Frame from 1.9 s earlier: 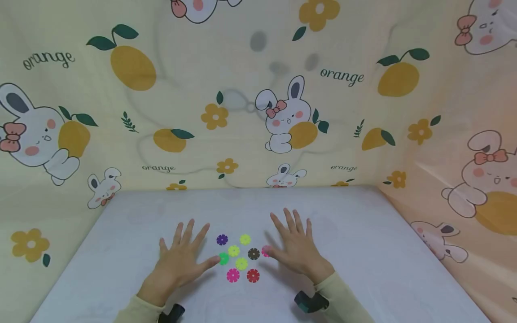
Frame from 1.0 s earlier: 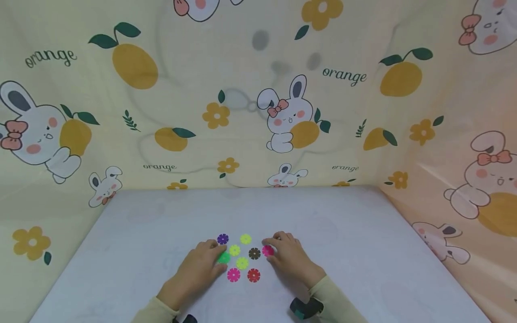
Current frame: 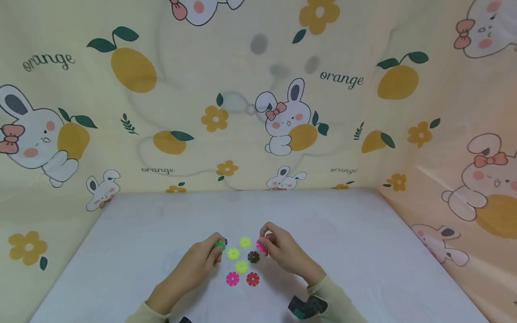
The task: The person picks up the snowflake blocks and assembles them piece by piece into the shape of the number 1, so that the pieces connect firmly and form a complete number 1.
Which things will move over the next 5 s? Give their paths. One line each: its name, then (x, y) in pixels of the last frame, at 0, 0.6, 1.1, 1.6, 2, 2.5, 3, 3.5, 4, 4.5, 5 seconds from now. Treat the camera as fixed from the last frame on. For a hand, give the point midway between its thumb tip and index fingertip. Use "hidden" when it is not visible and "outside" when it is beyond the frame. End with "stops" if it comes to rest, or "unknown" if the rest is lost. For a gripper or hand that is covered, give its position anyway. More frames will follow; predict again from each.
green snowflake block: (219, 245) (232, 251) (232, 250) (231, 253) (232, 256) (234, 259) (230, 255) (228, 253) (223, 258) (215, 249) (216, 249)
pink snowflake block: (262, 247) (253, 245) (247, 247) (245, 253) (246, 258) (245, 262) (242, 256) (239, 249) (235, 252) (228, 245) (228, 247)
left hand: (230, 250) (242, 256) (240, 255) (241, 258) (243, 261) (243, 265) (240, 264) (242, 253) (245, 252) (238, 245) (239, 249)
right hand: (263, 240) (256, 242) (249, 246) (246, 254) (246, 259) (244, 263) (247, 253) (246, 246) (242, 251) (246, 255) (245, 266)

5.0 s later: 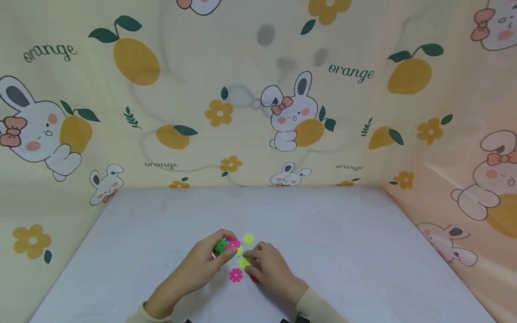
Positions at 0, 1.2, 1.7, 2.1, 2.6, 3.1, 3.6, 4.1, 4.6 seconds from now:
green snowflake block: (221, 246) (221, 246) (221, 244) (221, 246) (220, 249) (221, 250) (221, 251) (221, 255) (220, 257)
pink snowflake block: (233, 244) (233, 245) (233, 244) (233, 245) (233, 247) (233, 248) (233, 250) (234, 253) (234, 255)
yellow snowflake block: (245, 263) (246, 251) (248, 243) (246, 244) (246, 245) (245, 246) (245, 247) (246, 251) (244, 252)
left hand: (244, 246) (243, 248) (242, 245) (242, 247) (243, 251) (245, 251) (246, 251) (245, 254) (244, 257)
right hand: (249, 263) (247, 249) (251, 241) (248, 242) (248, 245) (247, 247) (247, 248) (245, 251) (243, 253)

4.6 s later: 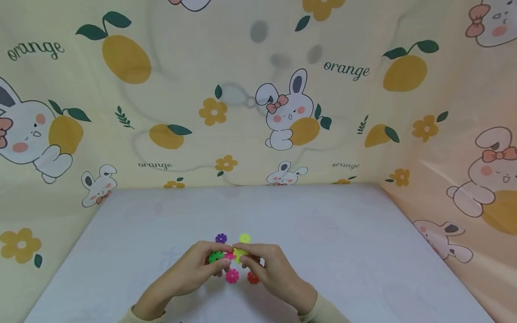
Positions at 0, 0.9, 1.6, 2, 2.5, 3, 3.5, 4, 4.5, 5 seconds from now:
green snowflake block: (216, 258) (216, 260) (217, 260) (215, 260) (216, 258) (214, 253) (203, 247) (203, 248) (205, 251) (205, 252)
pink snowflake block: (229, 256) (230, 258) (230, 258) (228, 258) (227, 253) (221, 246) (212, 239) (211, 238) (212, 242) (212, 243)
yellow snowflake block: (239, 254) (240, 255) (241, 255) (238, 255) (239, 245) (231, 242) (222, 233) (222, 233) (224, 236) (223, 239)
left hand: (240, 258) (240, 259) (243, 258) (241, 259) (242, 254) (238, 245) (232, 236) (231, 235) (234, 237) (235, 240)
right hand: (239, 254) (240, 255) (239, 256) (236, 255) (239, 244) (236, 238) (247, 229) (254, 231) (248, 243) (255, 254)

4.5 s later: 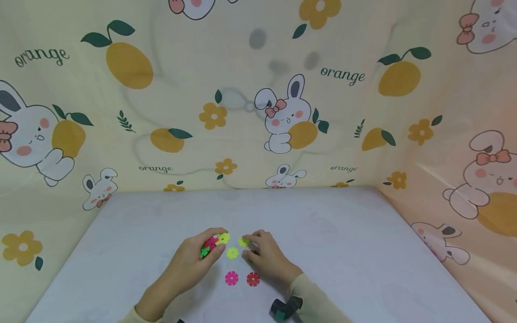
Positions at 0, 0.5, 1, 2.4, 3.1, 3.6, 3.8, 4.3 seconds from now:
yellow snowflake block: (223, 238) (222, 240) (223, 240) (230, 246) (230, 249) (229, 248) (229, 248) (223, 243)
brown snowflake block: (253, 255) (254, 254) (251, 248) (242, 241) (239, 243) (238, 243) (238, 244) (233, 238)
left hand: (233, 239) (235, 241) (235, 241) (240, 247) (240, 251) (240, 250) (241, 251) (236, 241)
right hand: (247, 245) (254, 257) (251, 246) (243, 239) (243, 240) (241, 242) (241, 240) (245, 232)

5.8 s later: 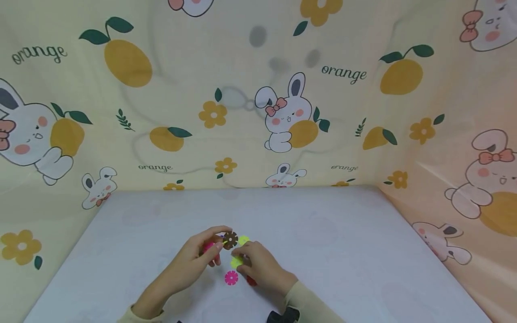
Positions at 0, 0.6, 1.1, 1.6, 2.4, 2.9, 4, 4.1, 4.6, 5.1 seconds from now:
yellow snowflake block: (237, 261) (241, 252) (241, 237) (239, 237) (237, 240) (236, 240) (235, 242) (235, 241) (226, 230) (225, 228)
left hand: (234, 237) (237, 241) (238, 249) (238, 248) (239, 250) (238, 251) (238, 251) (238, 249) (231, 238) (228, 228)
right hand: (238, 263) (242, 252) (242, 233) (241, 234) (238, 238) (237, 237) (235, 241) (236, 240) (240, 240) (234, 279)

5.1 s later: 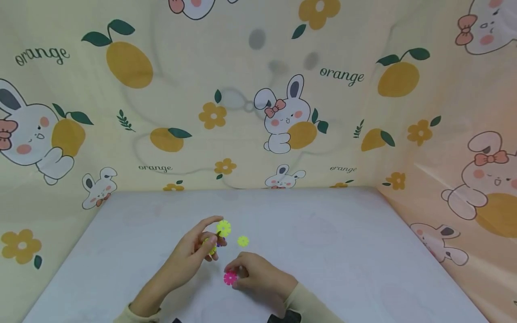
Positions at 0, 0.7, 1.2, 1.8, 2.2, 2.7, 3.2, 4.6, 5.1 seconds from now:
yellow snowflake block: (212, 250) hidden hidden (206, 255) (206, 257) (204, 257) (205, 257) (194, 252) (195, 254)
brown snowflake block: (219, 240) (217, 248) (213, 246) (214, 246) (215, 248) (213, 248) (214, 250) (201, 244) (199, 247)
yellow snowflake block: (224, 228) (225, 239) (226, 241) (227, 242) (228, 245) (226, 245) (226, 248) (214, 243) (213, 244)
pink snowflake block: (230, 278) (232, 275) (239, 241) (240, 236) (237, 239) (235, 240) (234, 243) (225, 237) (222, 238)
left hand: (227, 228) (229, 237) (235, 243) (235, 247) (236, 251) (235, 250) (235, 252) (224, 242) (224, 242)
right hand: (233, 278) (235, 273) (241, 238) (243, 232) (241, 235) (238, 238) (237, 239) (229, 241) (224, 242)

